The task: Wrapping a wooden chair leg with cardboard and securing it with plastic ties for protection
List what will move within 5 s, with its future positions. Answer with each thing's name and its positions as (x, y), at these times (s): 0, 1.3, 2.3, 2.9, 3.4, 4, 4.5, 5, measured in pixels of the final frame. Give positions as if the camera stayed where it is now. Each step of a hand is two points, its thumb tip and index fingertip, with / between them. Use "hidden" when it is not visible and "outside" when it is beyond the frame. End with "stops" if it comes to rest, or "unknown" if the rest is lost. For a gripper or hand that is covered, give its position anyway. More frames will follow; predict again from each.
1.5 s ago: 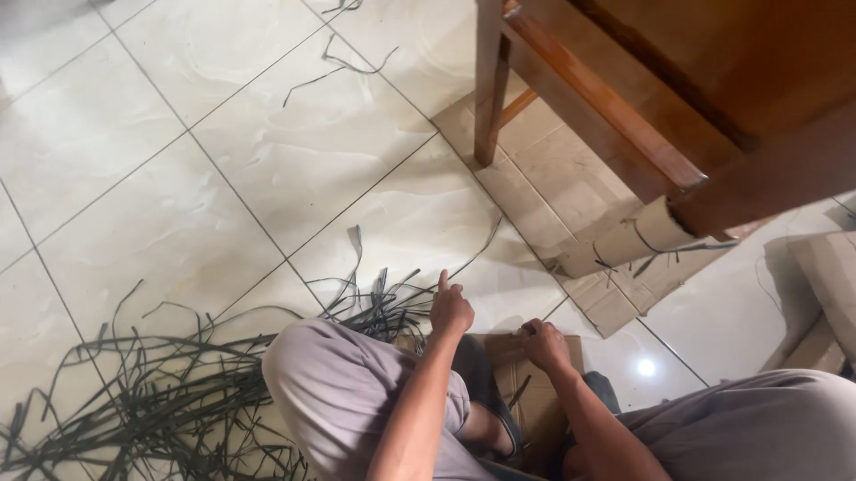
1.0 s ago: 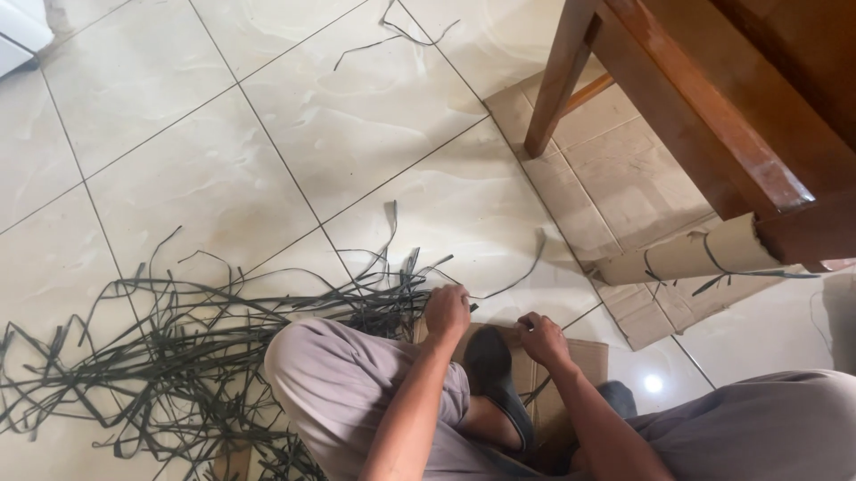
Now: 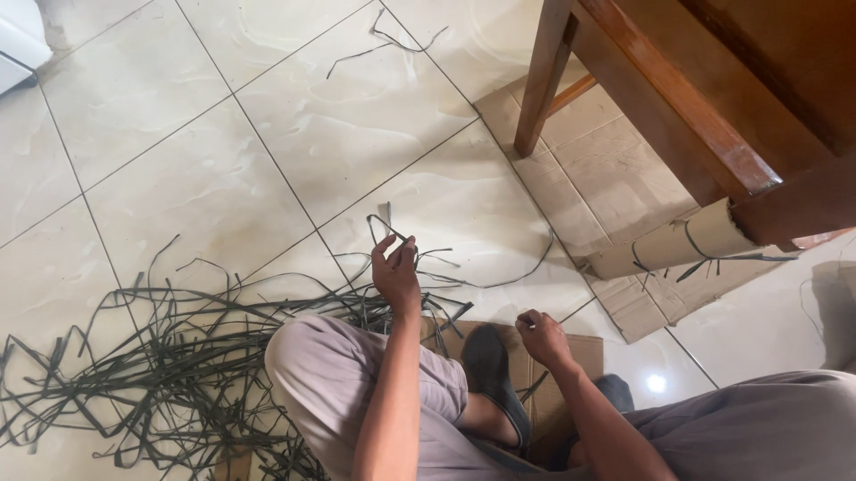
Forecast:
bunch of black plastic ties: hidden hidden outside outside outside outside (413, 256) (448, 273)
left hand: (409, 245)/(393, 236) (432, 295)/(433, 284) (289, 406)/(286, 400) (230, 466)/outside outside (153, 396)/(167, 380) (443, 282)/(444, 280) (452, 325)/(446, 313)
right hand: (519, 327)/(519, 321) (471, 326)/(470, 321) (268, 376)/(265, 368) outside outside (285, 410)/(286, 421) (485, 296)/(483, 296) (490, 312)/(491, 311)

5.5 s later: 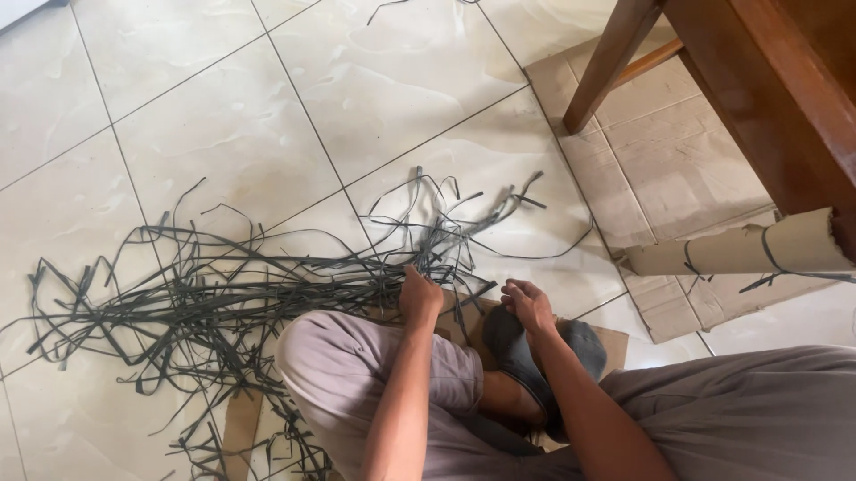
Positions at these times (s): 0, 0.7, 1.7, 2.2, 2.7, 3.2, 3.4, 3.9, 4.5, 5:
bunch of black plastic ties: (455, 235) (461, 210) stops
thin black plastic tie: hidden (437, 272) (445, 271) (483, 278) (489, 274) (504, 257) (523, 253) (571, 261) (445, 240) hidden
left hand: (425, 278)/(412, 268) (442, 275)/(440, 272) (446, 253)/(443, 252) (471, 271)/(479, 265) (493, 275)/(485, 260) (463, 233)/(466, 233) (464, 209)/(465, 212) (532, 214)/(530, 221) (439, 240)/(440, 239) (470, 263)/(453, 256)
right hand: (510, 284)/(510, 281) (509, 288)/(508, 286) (495, 267)/(484, 264) (493, 283)/(487, 276) (502, 276)/(500, 282) (525, 266)/(529, 280) (548, 266)/(550, 279) (617, 265)/(606, 274) (544, 270)/(537, 274) (546, 276)/(539, 280)

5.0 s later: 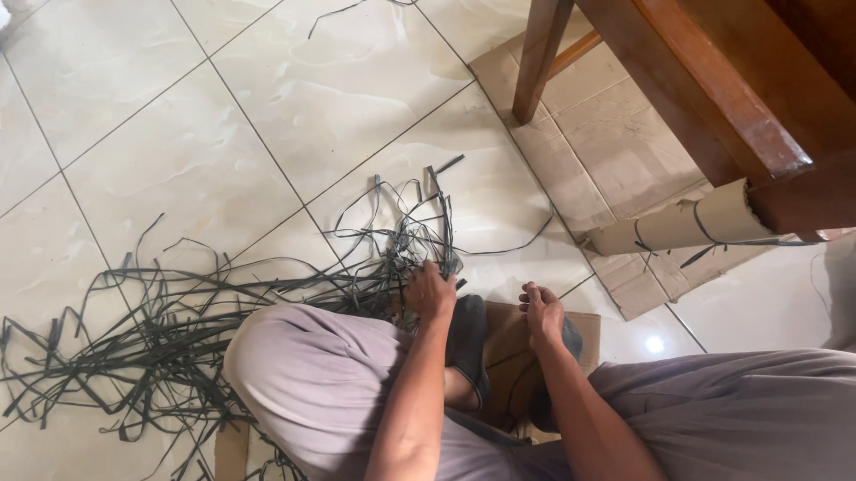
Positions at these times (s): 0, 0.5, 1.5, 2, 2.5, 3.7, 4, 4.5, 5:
black plastic tie: (436, 267) (437, 255) (512, 256) (534, 280) (618, 273) (636, 273) (641, 260) (631, 263) (632, 277)
left hand: (454, 277)/(436, 272) (429, 250)/(432, 252) (504, 263)/(502, 255) (508, 300)/(507, 292) (579, 272)/(584, 258) (620, 249)/(641, 243) (626, 231)/(630, 235) (616, 265)/(610, 263) (642, 273)/(638, 274)
right hand: (531, 284)/(525, 288) (524, 288)/(521, 290) (540, 247)/(520, 246) (583, 249)/(575, 245) (664, 277)/(660, 272) (638, 272)/(631, 270) (660, 264)/(652, 265) (655, 280)/(648, 281) (625, 283)/(617, 287)

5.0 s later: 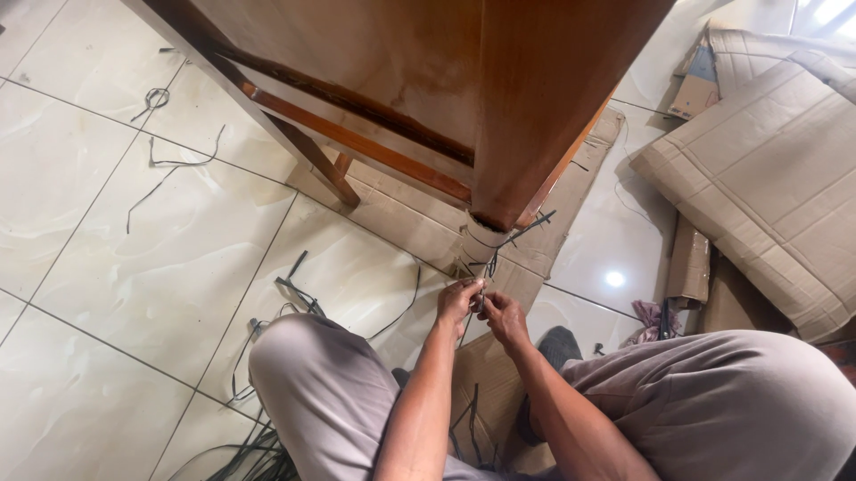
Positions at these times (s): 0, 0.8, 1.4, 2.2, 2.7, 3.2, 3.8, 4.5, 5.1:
left hand: (484, 282)/(483, 282) (470, 298)/(477, 287) (471, 286)/(471, 286) (465, 283)/(469, 278) (473, 287)/(468, 282) (473, 289)/(471, 284) (460, 283)/(458, 283) (467, 286)/(476, 288) (462, 283)/(469, 287)
right hand: (477, 297)/(476, 302) (473, 281)/(476, 279) (477, 285)/(473, 282) (480, 281)/(479, 292) (479, 283)/(481, 294) (480, 283)/(476, 289) (496, 279)/(493, 277) (494, 285)/(492, 285) (500, 280)/(503, 277)

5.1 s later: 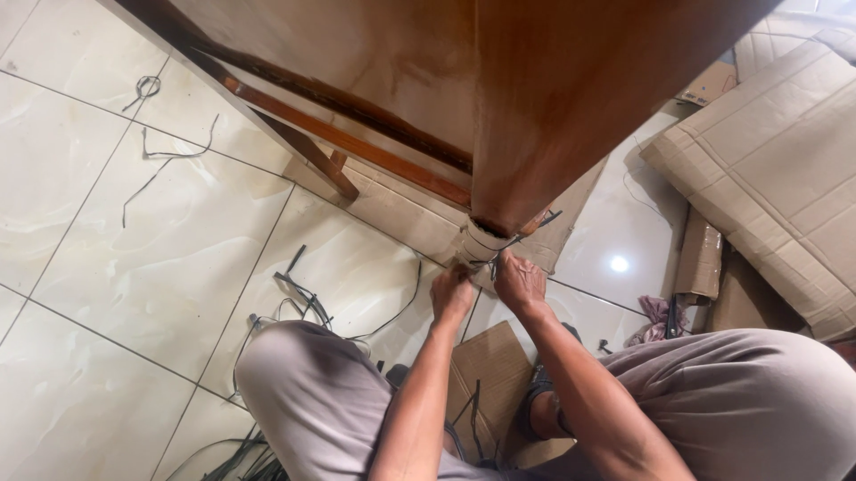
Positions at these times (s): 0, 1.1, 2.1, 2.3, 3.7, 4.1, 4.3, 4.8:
right hand: (504, 271)/(507, 268) (485, 278)/(478, 270) (482, 276)/(483, 274) (484, 272)/(492, 271) (483, 277)/(482, 271) stops

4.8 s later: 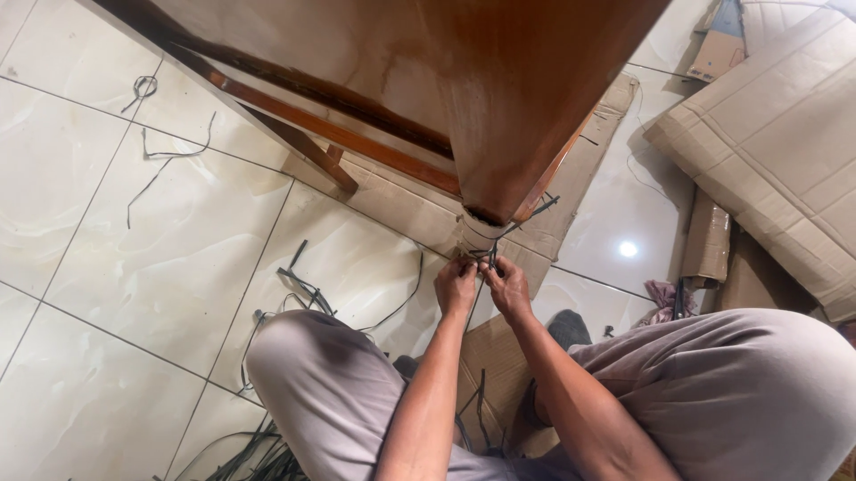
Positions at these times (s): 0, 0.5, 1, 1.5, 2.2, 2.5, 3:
left hand: (474, 262)/(472, 263) (474, 261)/(472, 268) (471, 256)/(471, 261) (468, 258)/(468, 259) (474, 255)/(473, 254) (470, 252)/(468, 251) (453, 235)/(450, 237)
right hand: (479, 264)/(479, 263) (480, 261)/(480, 263) (483, 264)/(484, 261) (499, 263)/(504, 255) (498, 266)/(499, 265) (493, 266)/(491, 273) (524, 239)/(520, 241)

